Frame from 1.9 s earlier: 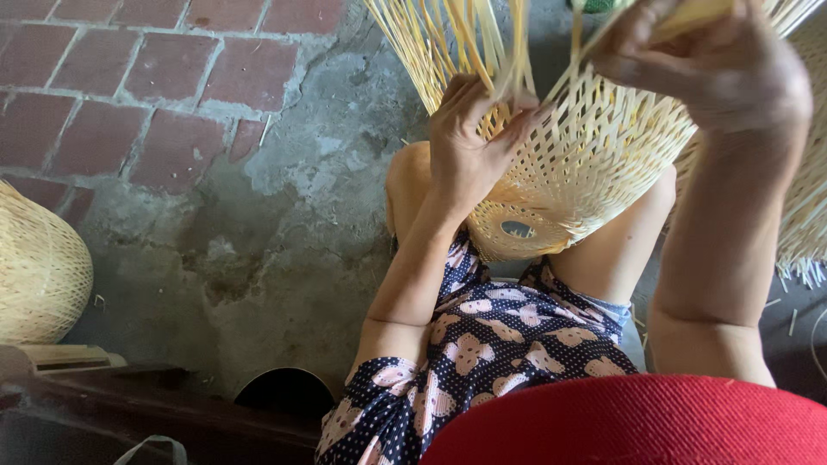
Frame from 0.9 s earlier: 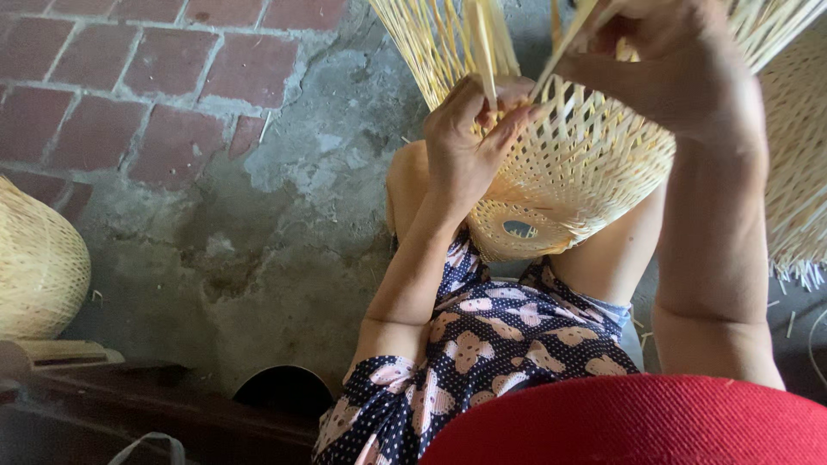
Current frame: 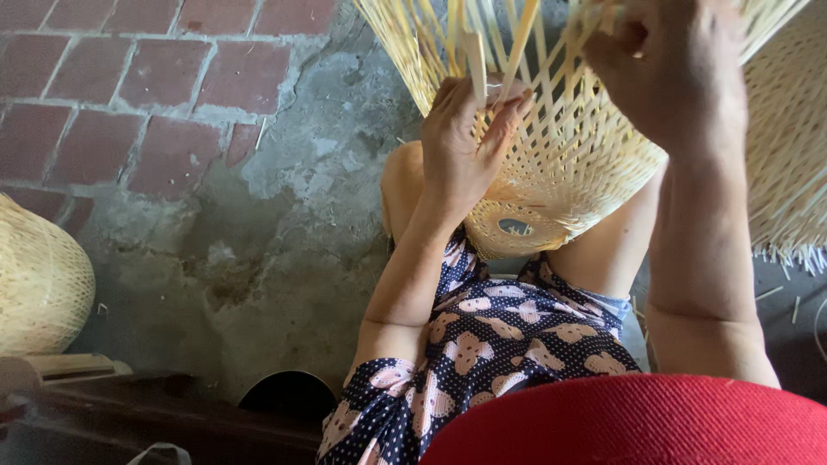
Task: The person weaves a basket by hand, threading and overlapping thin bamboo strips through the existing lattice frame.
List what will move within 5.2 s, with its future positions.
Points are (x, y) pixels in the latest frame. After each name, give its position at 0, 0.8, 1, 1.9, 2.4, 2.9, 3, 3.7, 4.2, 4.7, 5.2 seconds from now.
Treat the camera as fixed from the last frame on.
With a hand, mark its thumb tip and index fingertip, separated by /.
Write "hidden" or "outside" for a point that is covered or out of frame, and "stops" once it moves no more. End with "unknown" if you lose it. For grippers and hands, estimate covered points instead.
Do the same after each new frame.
partly woven bamboo basket with loose strips: (562, 142) (556, 138) (556, 137) (529, 140) (558, 148) (567, 145) stops
left hand: (525, 104)/(513, 91) (546, 32)/outside (561, 22)/outside (459, 81)/(451, 79) (525, 95)/(519, 64) (527, 120)/(512, 73) (531, 115)/(506, 72) (554, 124)/(546, 112) (556, 113)/(565, 107) (544, 119)/(567, 110) (557, 120)/(563, 122)
right hand: (616, 48)/(643, 52) (595, 6)/(581, 22) outside/(586, 1) (591, 55)/(593, 25) (613, 56)/(622, 59) (626, 54)/(641, 25) (623, 54)/(640, 21) (583, 70)/(585, 49) (584, 39)/(591, 49) (561, 54)/(591, 51) (567, 53)/(607, 51)

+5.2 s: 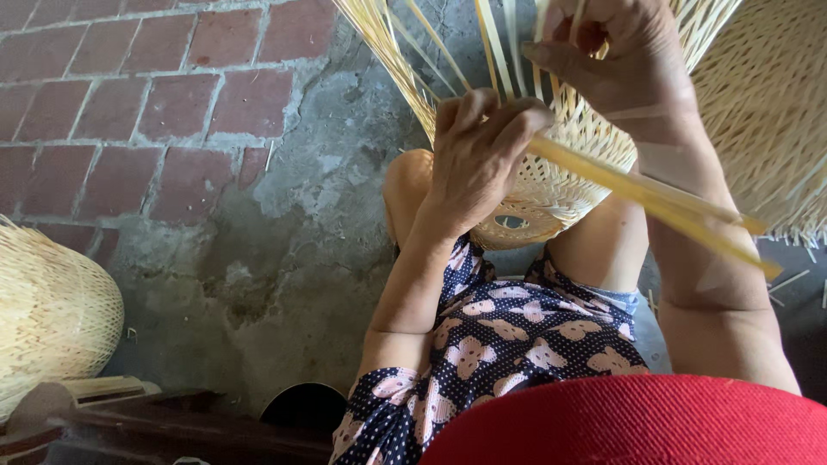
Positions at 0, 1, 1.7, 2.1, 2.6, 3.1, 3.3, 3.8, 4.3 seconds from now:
partly woven bamboo basket with loose strips: (549, 145) (550, 148) (543, 145) (543, 151) (542, 146) (541, 146) (539, 143) (535, 144) (530, 144)
left hand: (539, 121)/(544, 123) (526, 121)/(516, 113) (527, 114)/(511, 108) (509, 94)/(495, 93) (506, 122)/(497, 104) (505, 107)/(505, 118) (503, 109)/(486, 105) (525, 101)/(503, 96) (500, 115)/(495, 107)
right hand: (541, 56)/(579, 50) (518, 50)/(545, 19) (560, 65)/(566, 50) (529, 45)/(544, 47) (533, 49)/(539, 8) (515, 66)/(522, 59) (523, 67)/(536, 53) (548, 44)/(561, 36) (544, 43)/(544, 3)

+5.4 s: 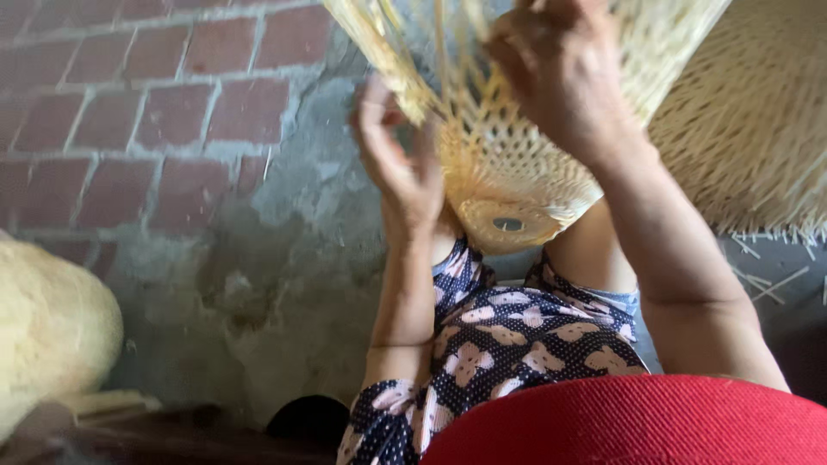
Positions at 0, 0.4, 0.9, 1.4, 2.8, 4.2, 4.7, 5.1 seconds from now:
partly woven bamboo basket with loose strips: (530, 142) (516, 144) (506, 137) (508, 152) (526, 157) (543, 149) (537, 149) (535, 150)
left hand: (431, 110)/(389, 84) (433, 113)/(418, 96) (419, 98)/(413, 98) (470, 142)/(451, 106) (499, 128)/(476, 99) (515, 127)/(517, 104) (517, 117)/(501, 108) (513, 125)/(501, 127)
right hand: (494, 46)/(505, 37) (505, 35)/(516, 44) (546, 23)/(549, 24) (569, 23)/(568, 53) (580, 30)/(585, 53) unknown

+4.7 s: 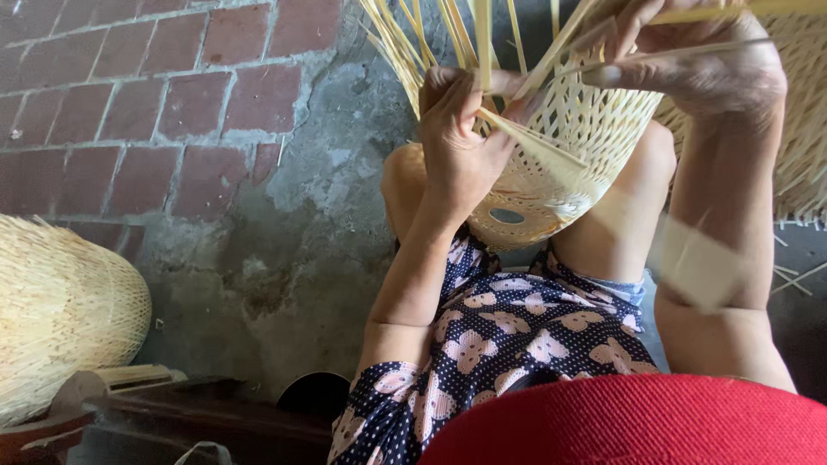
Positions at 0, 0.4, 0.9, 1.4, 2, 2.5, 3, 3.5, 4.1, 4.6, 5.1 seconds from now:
partly woven bamboo basket with loose strips: (553, 136) (551, 136) (546, 135) (538, 137) (539, 139) (540, 138) (540, 136) (520, 134) (531, 133) (543, 143) (549, 145)
left hand: (535, 100)/(516, 91) (530, 110)/(516, 112) (522, 104)/(510, 102) (517, 84)/(496, 52) (519, 83)/(494, 74) (516, 97)/(494, 78) (502, 99)/(491, 82) (445, 92)/(397, 43) (476, 106)/(468, 100) (520, 108)/(492, 78) (543, 105)/(519, 64)
right hand: (603, 81)/(618, 59) (558, 16)/outside (509, 58)/(533, 39) (549, 37)/(565, 18) (617, 22)/(623, 4) unknown

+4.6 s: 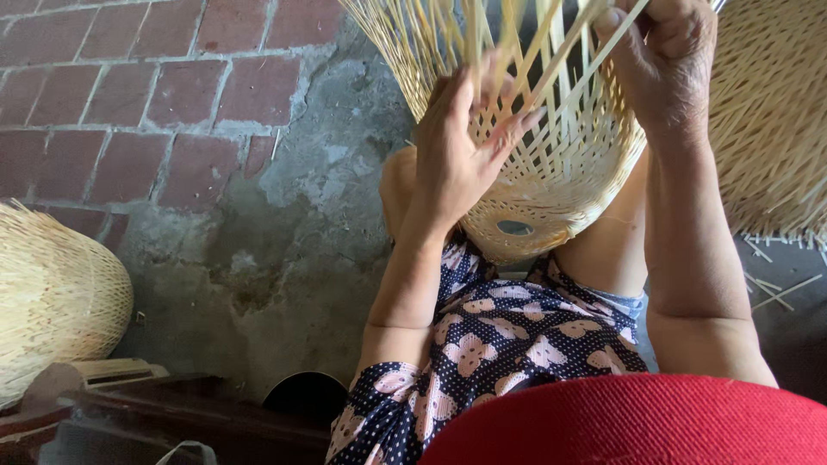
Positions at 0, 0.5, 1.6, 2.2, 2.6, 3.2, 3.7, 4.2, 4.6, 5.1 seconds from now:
partly woven bamboo basket with loose strips: (545, 149) (552, 150) (551, 153) (547, 152) (549, 155) (500, 163) (545, 157) (534, 145) (532, 141) (535, 137)
left hand: (525, 113)/(499, 83) (548, 111)/(527, 70) (541, 116)/(536, 104) (527, 115)/(512, 92) (490, 134)/(502, 100) (449, 136)/(433, 128) (492, 114)/(500, 93) (515, 112)/(513, 106) (515, 113)/(515, 101) (509, 104)/(499, 81)
right hand: (608, 19)/(615, 31) (608, 26)/(611, 37) (587, 37)/(586, 42) (595, 57)/(594, 66) (535, 32)/(536, 27) (432, 87)/(428, 63) (530, 28)/outside (495, 67)/(505, 31) (521, 52)/(525, 32) (558, 27)/outside

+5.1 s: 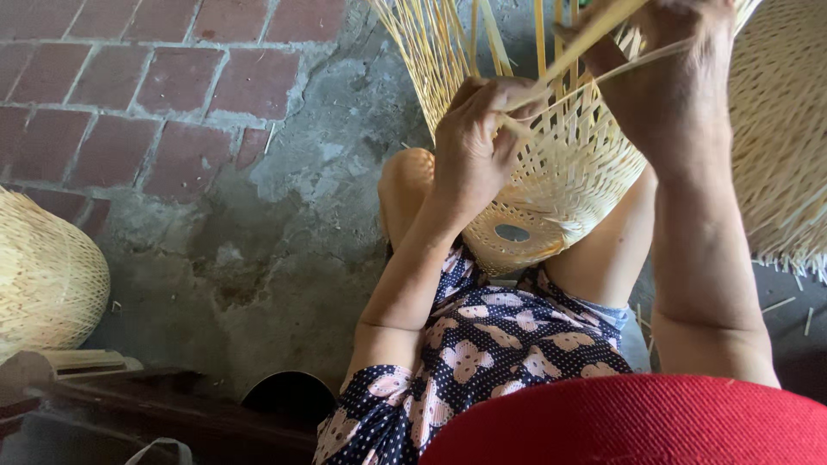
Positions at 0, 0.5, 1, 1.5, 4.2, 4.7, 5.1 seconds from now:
partly woven bamboo basket with loose strips: (558, 152) (565, 154) (562, 152) (562, 149) (541, 149) (554, 153) (569, 164)
left hand: (533, 118)/(528, 95) (530, 117)/(529, 109) (535, 106)/(521, 98) (525, 104)/(523, 90) (494, 77)/(471, 43) (497, 102)/(484, 106) (540, 120)/(520, 112)
right hand: (592, 47)/(600, 19) (553, 45)/(561, 22) (570, 71)/(583, 55) (683, 30)/(685, 34) (576, 44)/(577, 18) (609, 42)/(612, 47) (626, 47)/(624, 55)

